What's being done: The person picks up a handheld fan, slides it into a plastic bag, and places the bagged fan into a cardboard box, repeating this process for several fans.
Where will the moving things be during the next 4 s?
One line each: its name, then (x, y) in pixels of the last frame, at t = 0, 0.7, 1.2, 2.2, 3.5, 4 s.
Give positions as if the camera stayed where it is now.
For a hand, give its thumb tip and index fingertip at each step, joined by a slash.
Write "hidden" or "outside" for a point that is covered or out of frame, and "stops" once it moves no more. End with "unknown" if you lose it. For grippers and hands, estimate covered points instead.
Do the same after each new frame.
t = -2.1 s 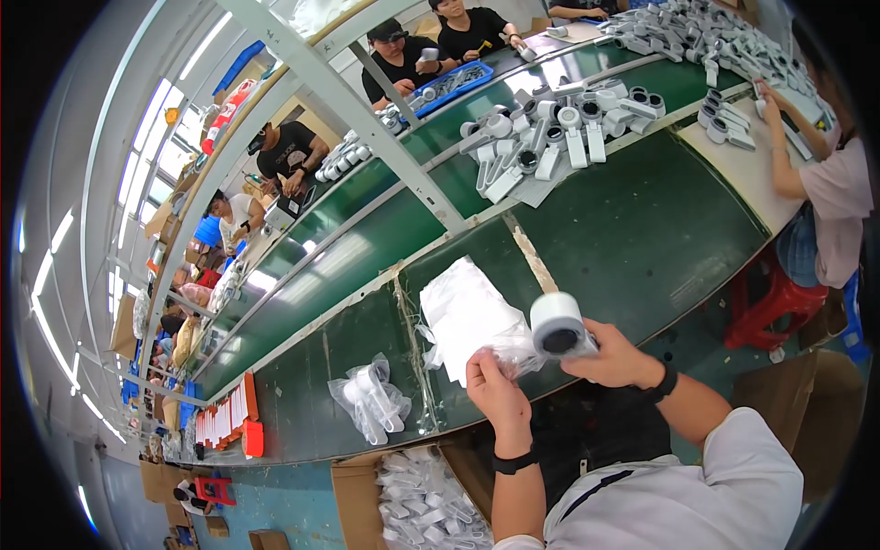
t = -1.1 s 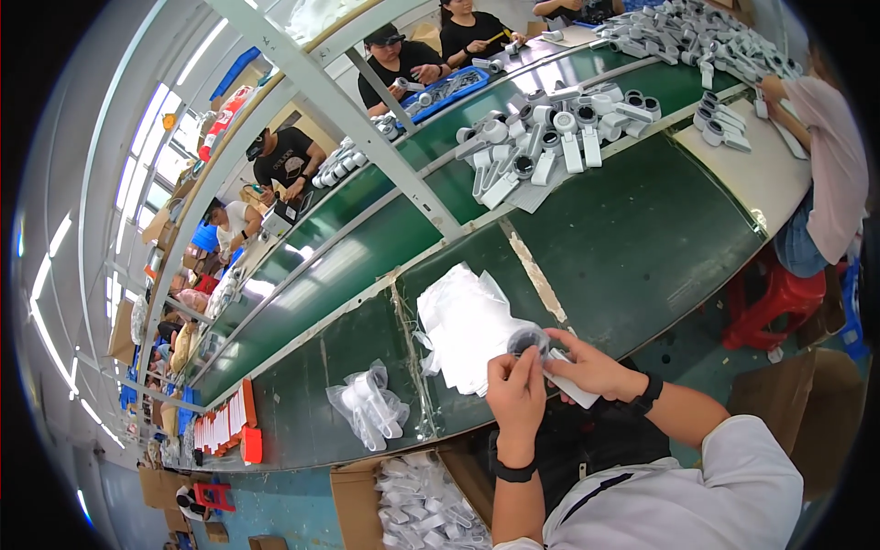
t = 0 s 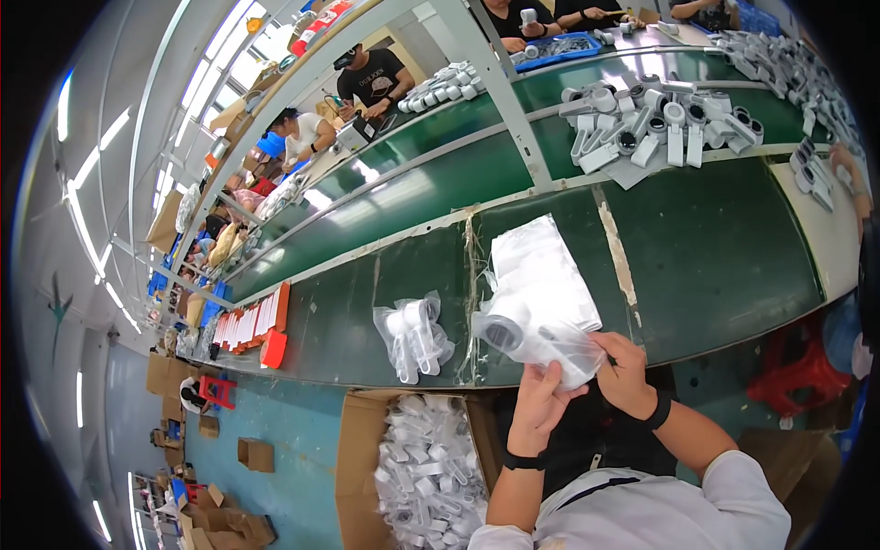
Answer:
white handheld fan: (529, 341) (373, 358) (384, 351) stops
clear plastic bag: (536, 344) (373, 355) (384, 351) stops
white handheld fan: (675, 131) (675, 131) (675, 131) (686, 147) (671, 292) (610, 295)
clear plastic bag: hidden hidden hidden hidden (545, 284) (561, 323)
white handheld fan: (696, 132) (696, 132) (696, 132) (706, 141) (709, 211) (709, 211)
left hand: (557, 362)/(557, 338) (380, 377)/(365, 379) (467, 349)/(470, 353) (484, 356)/(486, 359) (546, 304)/(543, 300) (575, 323)/(575, 317)
right hand: (598, 352)/(591, 337) (634, 330)/(629, 320) (680, 200)/(688, 189) (685, 175)/(702, 154) (678, 322)/(659, 305) (592, 339)/(599, 317)

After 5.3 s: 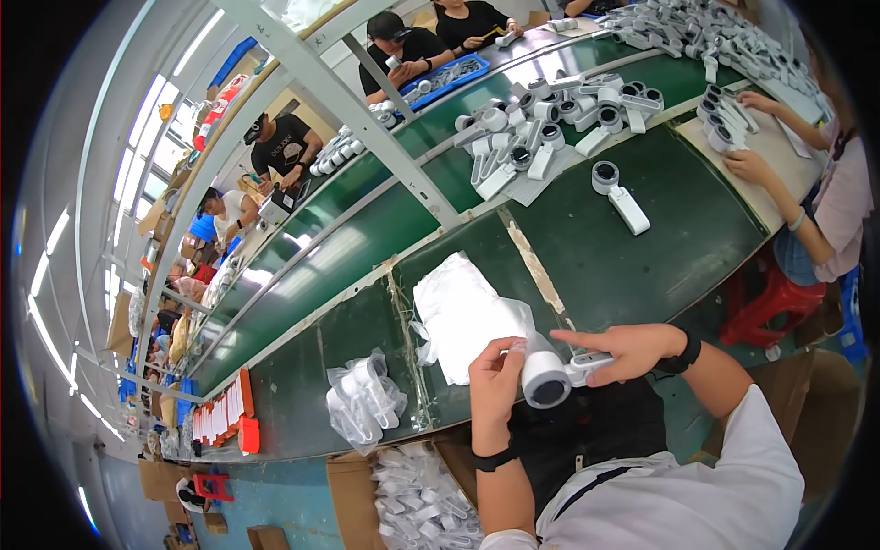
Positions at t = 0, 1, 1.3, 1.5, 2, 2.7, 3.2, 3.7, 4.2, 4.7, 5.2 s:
white handheld fan: (561, 375) (539, 316) (527, 339) (491, 347) (315, 450) (332, 415) (332, 418) (333, 412) (328, 461) hidden hidden
clear plastic bag: (520, 334) (534, 312) (524, 335) (502, 342) (314, 447) (330, 412) (331, 418) (332, 412) (327, 461) hidden hidden
bunch of bagged white fans: (364, 401) (364, 401) (364, 401) (364, 401) (364, 401) (364, 401) (364, 401) (351, 397) (342, 446) outside outside
left hand: (518, 343)/(521, 339) (520, 360)/(508, 343) (545, 361)/(538, 339) (512, 367)/(515, 348) (337, 458)/(331, 460) (371, 401)/(346, 414) (384, 398)/(363, 407) (379, 396)/(365, 405) (373, 445)/(361, 456) outside outside
right hand: (592, 383)/(557, 329) (553, 331)/(548, 302) (548, 344)/(546, 322) (560, 322)/(554, 319) (553, 347)/(549, 346) (555, 347)/(555, 347) (562, 340)/(562, 340) (566, 332)/(565, 330) (567, 331)/(566, 328) (572, 322)/(574, 318) (568, 318)/(571, 312)

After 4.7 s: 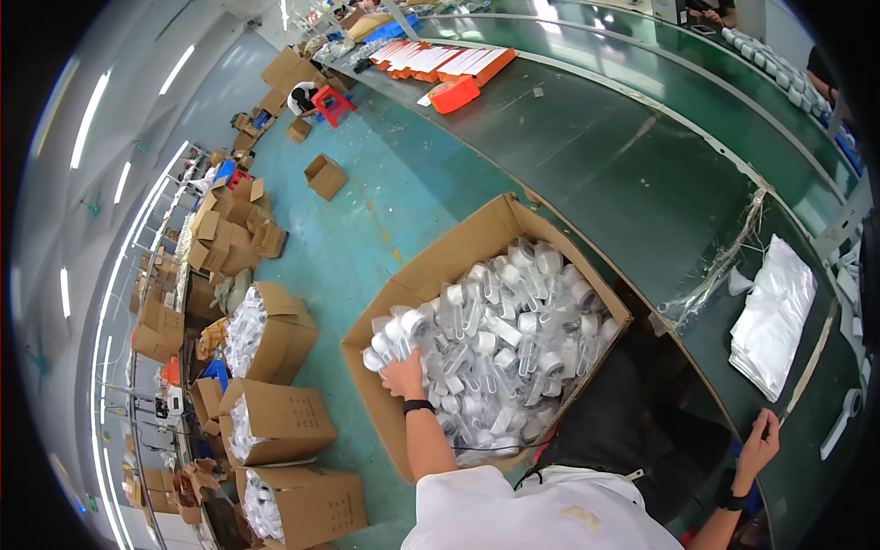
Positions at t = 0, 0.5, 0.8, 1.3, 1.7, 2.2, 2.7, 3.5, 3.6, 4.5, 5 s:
white handheld fan: hidden hidden hidden hidden (841, 415) hidden (807, 427) (784, 405) (783, 405) (818, 389) (818, 400)
clear plastic bag: hidden hidden hidden hidden hidden (770, 319) (767, 318) (755, 371) (755, 372) (764, 394) (769, 396)
bunch of bagged white fans: (401, 340) (407, 344) (414, 352) hidden hidden hidden hidden hidden hidden hidden hidden
left hand: (419, 349)/(398, 359) (406, 340)/(393, 341) (519, 274)/(511, 263) (703, 312)/(702, 307) (749, 327)/(749, 318) (755, 344)/(755, 329) (757, 329)/(758, 322) (769, 318)/(770, 314) (770, 318)/(770, 314) (771, 361)/(774, 342) (767, 366)/(772, 351)
right hand: (764, 414)/(763, 412) (767, 408)/(767, 407) (762, 412)/(761, 409) (783, 452)/(789, 446) unknown

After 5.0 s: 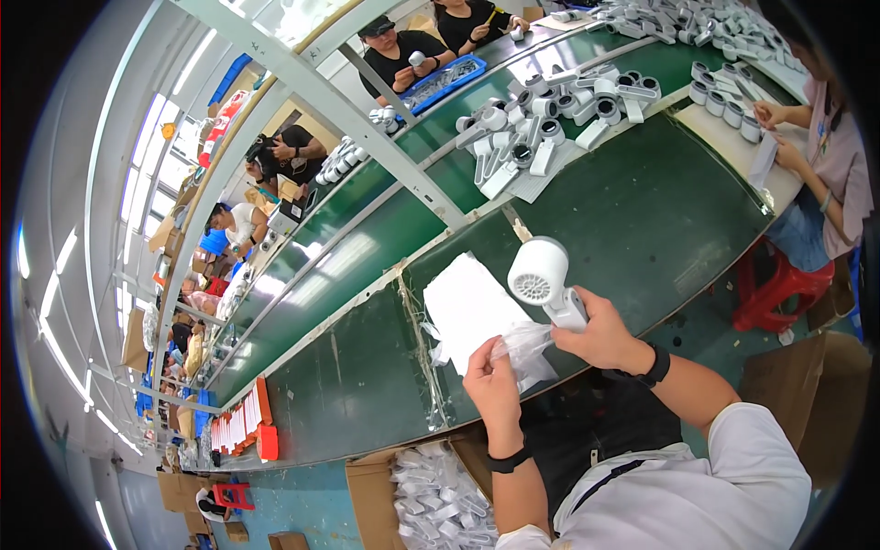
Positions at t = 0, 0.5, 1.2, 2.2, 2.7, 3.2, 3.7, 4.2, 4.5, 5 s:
white handheld fan: (549, 286) (566, 375) (552, 332) (542, 318) (530, 327) (533, 331) (534, 316) (474, 364) (405, 394) (394, 384)
clear plastic bag: (525, 353) (523, 349) (527, 338) (534, 313) (527, 327) (523, 328) (532, 315) (480, 360) (406, 392) (390, 382)
left hand: (503, 348)/(495, 336) (504, 338)/(496, 327) (511, 347)/(506, 335) (556, 363)/(555, 350) (529, 362)/(485, 345) (504, 356)/(496, 353) (522, 375)/(525, 364) (476, 366)/(476, 346) (410, 395)/(401, 391) (428, 383)/(403, 382)
right hand: (554, 333)/(554, 308) (600, 388)/(571, 344) (576, 349)/(559, 310) (555, 328)/(550, 303) (543, 330)/(534, 318) (545, 323)/(532, 328) (548, 319)/(541, 318) (541, 351)/(540, 344) (577, 325)/(578, 317) (670, 204)/(669, 178)

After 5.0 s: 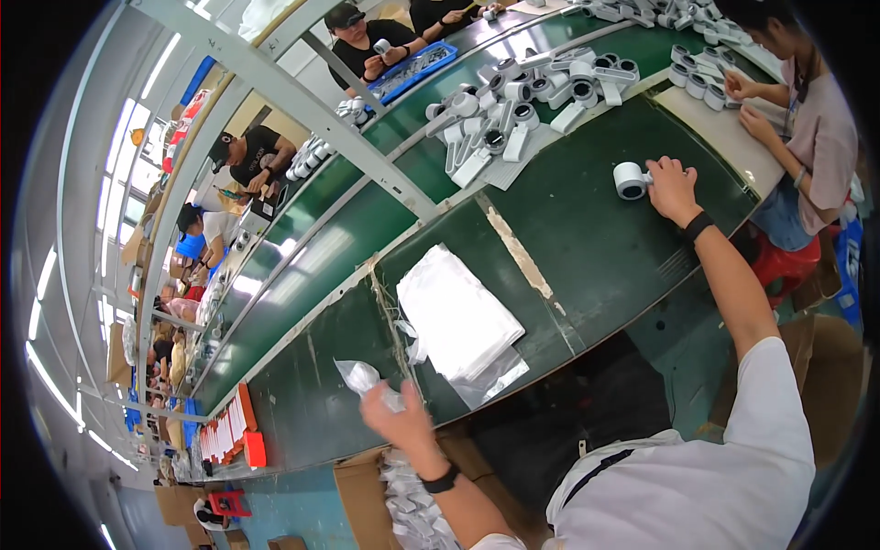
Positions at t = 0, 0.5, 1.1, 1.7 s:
white handheld fan: (643, 180) (600, 238) (518, 306) (543, 277)
clear plastic bag: (484, 368) (477, 346) (485, 350) (486, 360)
left hand: (408, 383)/(383, 383) (500, 369)/(497, 365) (491, 350)/(486, 342) (431, 367)/(434, 359)
right hand: (652, 189)/(650, 163) (604, 243)/(600, 233) (509, 343)/(515, 309) (529, 314)/(535, 287)

